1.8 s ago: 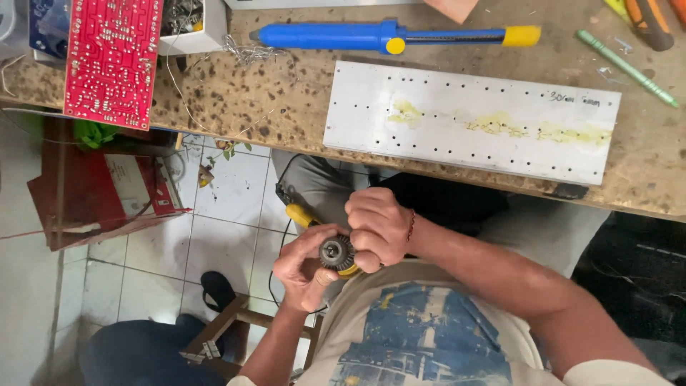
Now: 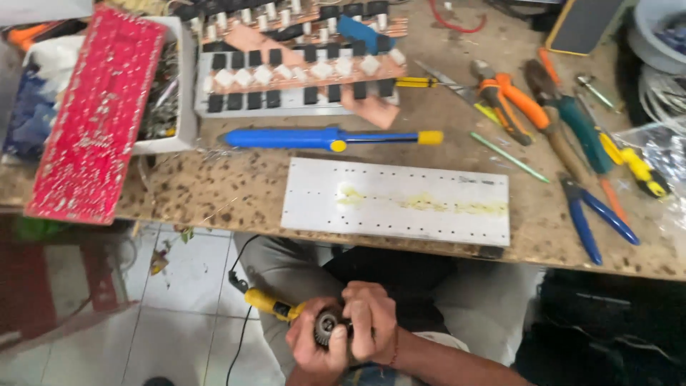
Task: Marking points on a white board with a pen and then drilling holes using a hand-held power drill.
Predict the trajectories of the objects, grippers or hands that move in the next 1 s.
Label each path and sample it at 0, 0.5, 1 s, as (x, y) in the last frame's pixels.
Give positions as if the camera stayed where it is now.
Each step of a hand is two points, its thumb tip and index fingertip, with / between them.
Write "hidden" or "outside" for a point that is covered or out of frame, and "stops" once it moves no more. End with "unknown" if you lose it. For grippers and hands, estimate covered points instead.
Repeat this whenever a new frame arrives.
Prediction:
yellow power drill: (322, 325) (288, 316) outside
left hand: (338, 326)/(336, 307) (217, 273)/(251, 285) outside
right hand: (347, 308)/(355, 322) (622, 225)/(619, 239) unknown

